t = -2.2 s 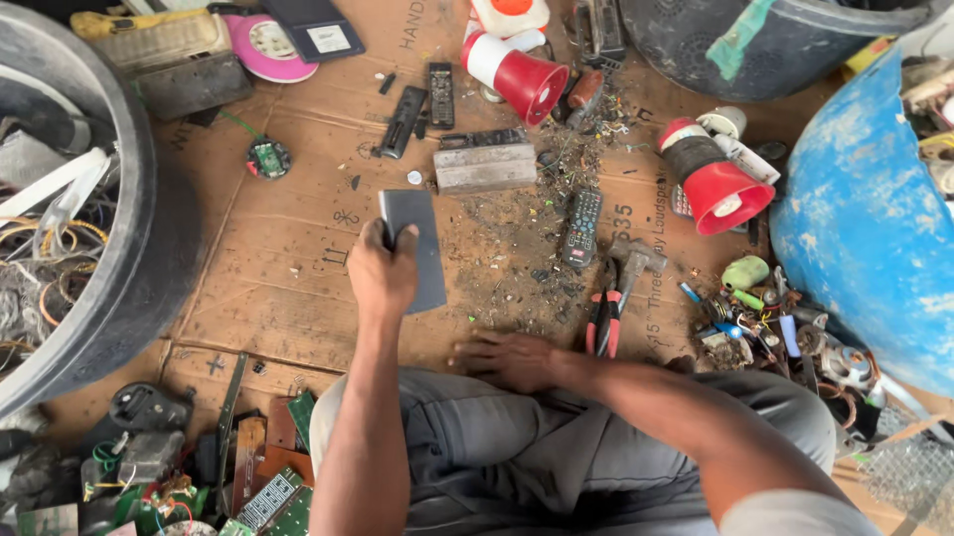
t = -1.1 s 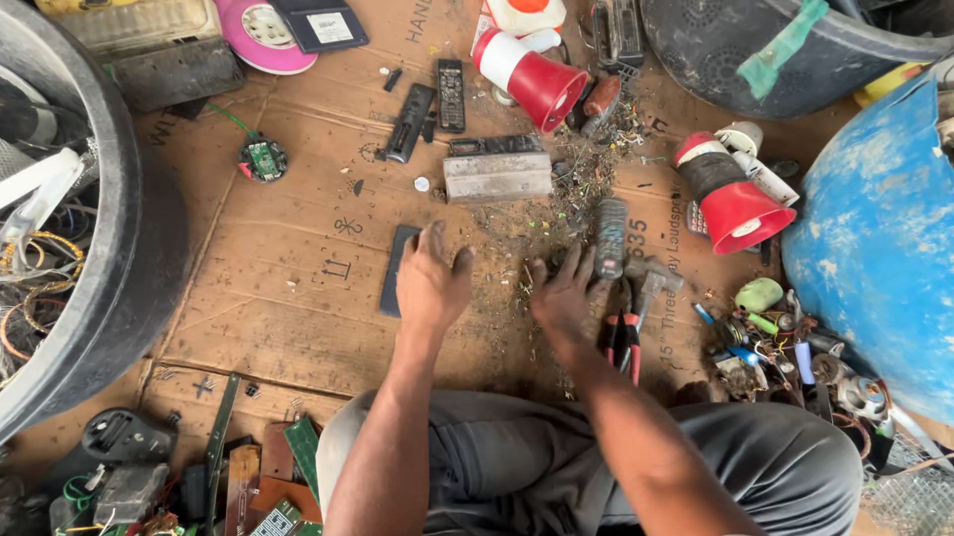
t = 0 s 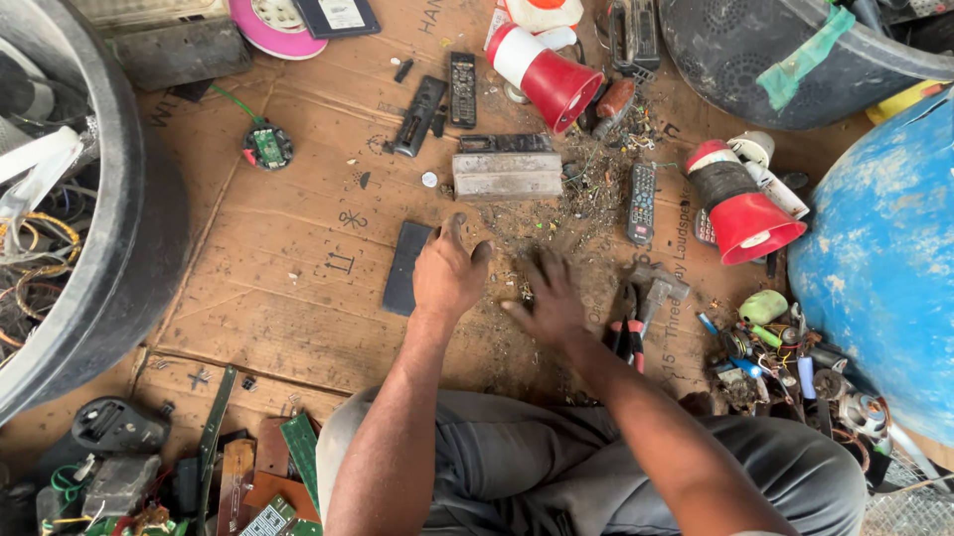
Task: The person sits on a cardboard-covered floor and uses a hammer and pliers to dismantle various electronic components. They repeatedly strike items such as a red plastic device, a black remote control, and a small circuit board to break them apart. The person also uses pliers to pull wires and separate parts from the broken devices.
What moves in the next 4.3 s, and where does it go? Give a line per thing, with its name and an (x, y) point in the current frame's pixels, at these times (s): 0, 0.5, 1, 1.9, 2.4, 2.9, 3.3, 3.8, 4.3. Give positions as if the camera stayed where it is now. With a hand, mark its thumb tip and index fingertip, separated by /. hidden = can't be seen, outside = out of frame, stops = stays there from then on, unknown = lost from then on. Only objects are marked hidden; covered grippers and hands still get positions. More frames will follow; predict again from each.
remote control with colored buttons: (641, 203) (641, 203) (641, 203) (641, 203) (641, 203) (633, 196) (688, 246) (605, 257) (675, 215)
red-handled pliers: (628, 328) (628, 328) (628, 328) (628, 328) (628, 328) (628, 328) (628, 328) (597, 332) (528, 295)
metal hammer: (651, 299) (651, 299) (651, 299) (651, 299) (651, 299) (651, 299) (651, 299) (603, 319) (583, 284)
left hand: (488, 248)/(457, 214) (488, 250)/(459, 216) (487, 250)/(457, 219) (496, 261)/(467, 230) (501, 263)/(468, 230) (502, 275)/(476, 242) (557, 315)/(529, 294) (583, 348)/(547, 333) (488, 288)/(477, 294)
right hand: (510, 297)/(529, 255) (510, 290)/(520, 285) (603, 199)/(599, 192) (556, 311)/(561, 292) (842, 93)/(881, 63) (626, 245)/(646, 230) (676, 274)/(684, 273) (591, 274)/(596, 257) (623, 254)/(640, 235)

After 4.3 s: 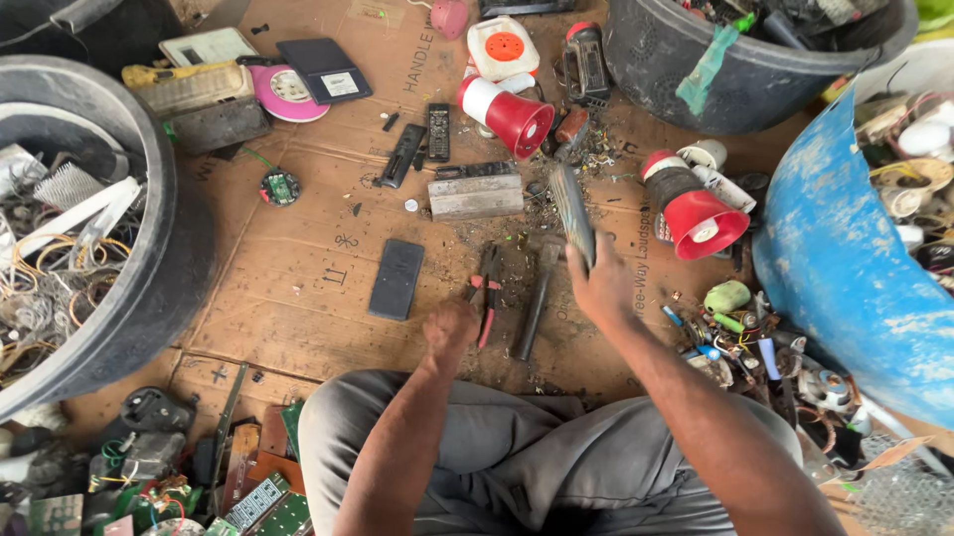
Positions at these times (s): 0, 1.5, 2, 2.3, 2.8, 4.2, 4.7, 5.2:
remote control with colored buttons: (572, 213) (610, 241) (487, 290) (491, 281) (480, 296) (471, 305) (473, 316) (528, 298)
red-handled pliers: (483, 293) (478, 313) stops
green and brown circuit board: hidden hidden hidden hidden hidden (502, 273) (377, 343) (228, 427)
left hand: (470, 303)/(463, 310) (464, 277)/(448, 251) (501, 285)/(501, 277) (482, 277)/(488, 277) (466, 272)/(478, 273) (494, 291)/(490, 277) (478, 293)/(481, 294) (461, 272)/(451, 268)
right hand: (567, 259)/(584, 245) (577, 282)/(597, 264) (503, 333)/(522, 318) (505, 311)/(515, 309) (528, 297)/(513, 308) (508, 308)/(513, 292) (490, 305)/(509, 270) (556, 258)/(567, 267)

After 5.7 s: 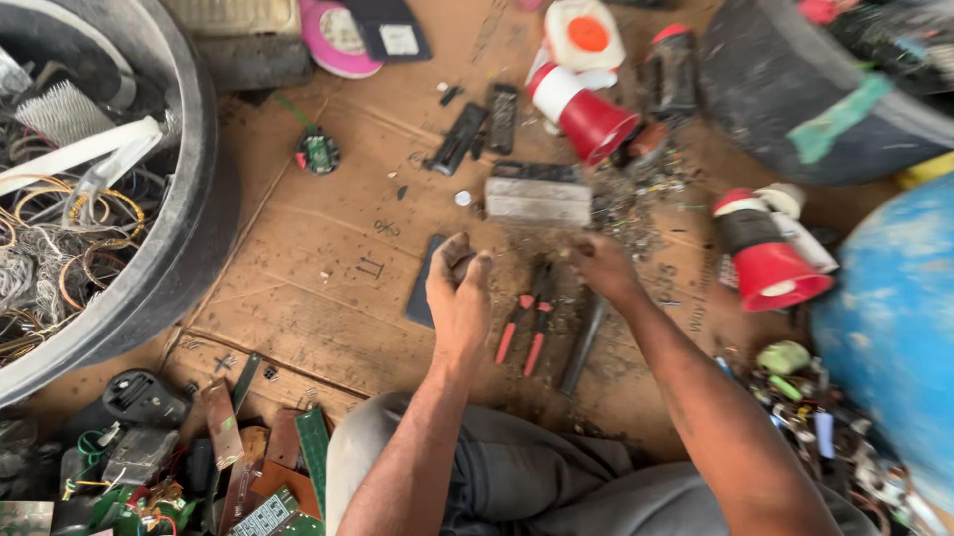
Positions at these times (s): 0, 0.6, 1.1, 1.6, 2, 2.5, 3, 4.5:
black remote with grey buttons: (501, 118) (501, 118) (501, 118) (449, 89) (424, 119) (497, 241) (560, 313) (952, 432)
worn black remote control: (534, 171) (522, 173) (490, 90) (443, 83) (408, 110) (477, 224) (542, 396) (542, 396)
long black remote casing: (458, 138) (458, 138) (458, 138) (446, 145) (427, 131) (492, 247) (522, 296) (522, 296)
left hand: (483, 256)/(466, 238) (458, 235)/(453, 228) (495, 269)/(490, 258) (505, 263)/(503, 253) (490, 259)/(491, 250) (473, 251)/(470, 243) (481, 256)/(482, 256) (539, 293)/(529, 286)
right hand: (565, 247)/(572, 234) (535, 189)/(529, 166) (493, 124)/(525, 93) (453, 131)/(489, 110) (444, 173)/(474, 136) (508, 297)/(536, 280) (585, 321)/(588, 313) (715, 356)/(709, 349)

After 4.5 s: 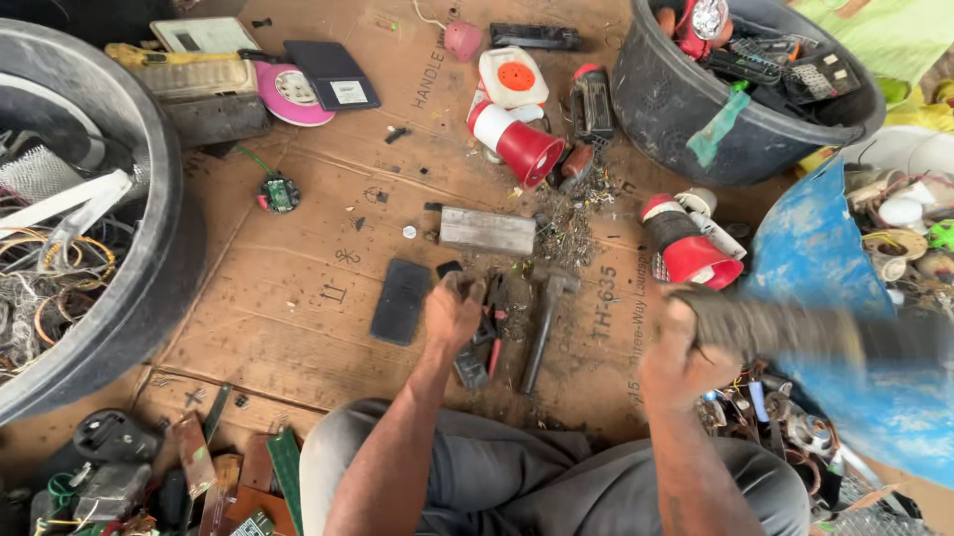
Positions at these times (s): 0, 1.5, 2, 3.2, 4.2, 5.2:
black remote with grey buttons: (775, 328) (605, 284) (517, 320) (544, 294) (738, 277) (542, 325)
left hand: (480, 284)/(471, 280) (496, 289)/(483, 277) (508, 277)/(505, 273) (492, 278)/(494, 281) (477, 259)/(487, 271) (529, 304)/(528, 294)
right hand: (624, 314)/(623, 312) (576, 310)/(600, 322) (513, 373)/(529, 370) (565, 338)/(575, 334) (652, 314)/(647, 309) (521, 338)/(516, 324)

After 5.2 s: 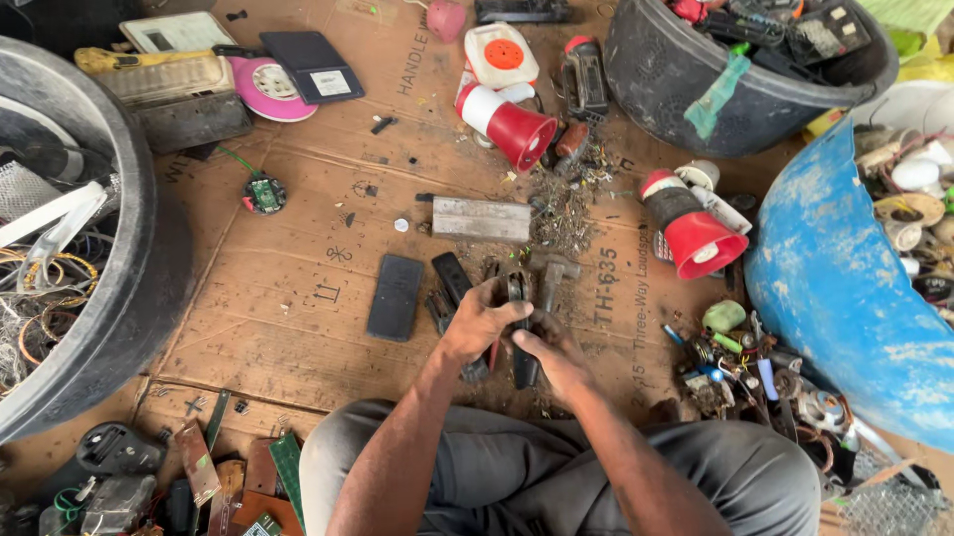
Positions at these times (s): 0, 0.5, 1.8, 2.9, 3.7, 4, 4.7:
black remote with grey buttons: (522, 325) (506, 328) (482, 318) (543, 317) (538, 316) (539, 329) (504, 361)
left hand: (524, 300)/(524, 289) (518, 298)/(509, 290) (451, 263)/(482, 275) (493, 290)/(474, 275) (544, 353)/(523, 346) (532, 372)/(528, 368) (440, 329)/(446, 326)
right hand: (520, 334)/(514, 321) (529, 315)/(525, 317) (548, 296)/(552, 295) (562, 297)/(573, 295) (542, 328)/(540, 314) (543, 343)/(538, 328) (557, 337)/(559, 329)

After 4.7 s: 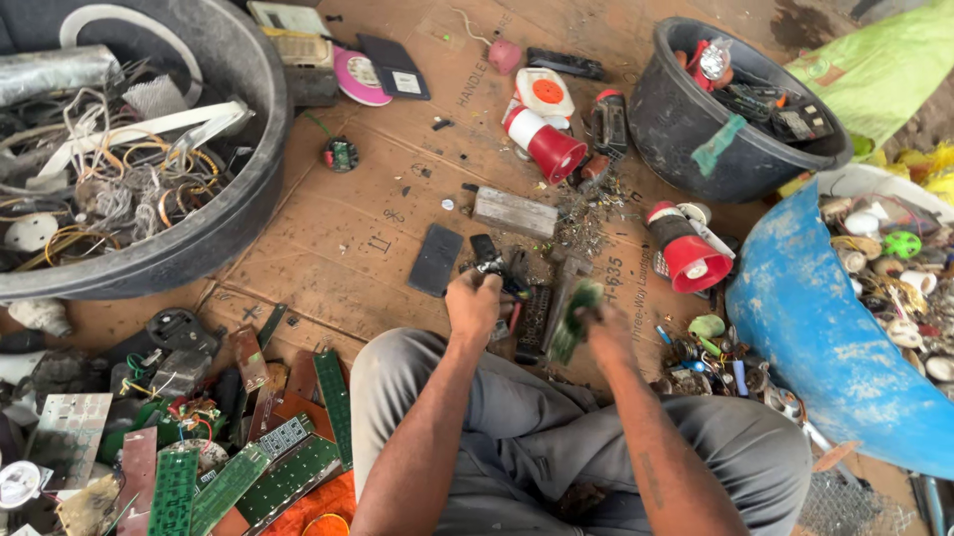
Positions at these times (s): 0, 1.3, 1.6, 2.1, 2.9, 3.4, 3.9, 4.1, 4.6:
black remote with grey buttons: (532, 323) (555, 259) (541, 286) (534, 300) hidden hidden hidden hidden hidden
worn black remote control: (524, 283) (524, 283) (524, 283) (533, 283) (501, 284) (562, 263) (568, 273) (547, 267) (566, 251)
light green circuit board: (574, 320) (238, 324) stops
left hand: (492, 278)/(495, 279) (459, 290)/(453, 293) (454, 295)/(439, 295) (519, 283)/(516, 284) (495, 288)/(480, 283) (538, 283)/(531, 281) (526, 275)/(523, 276) (537, 266)/(532, 267) (562, 306)/(577, 276)
right hand: (580, 306)/(581, 302) (561, 278)/(563, 272) (552, 304)/(544, 291) (531, 320)/(530, 308) (548, 308)/(550, 300) (558, 314)/(562, 319) (566, 320)/(574, 319) (553, 333)/(559, 325) (577, 300)/(565, 316)

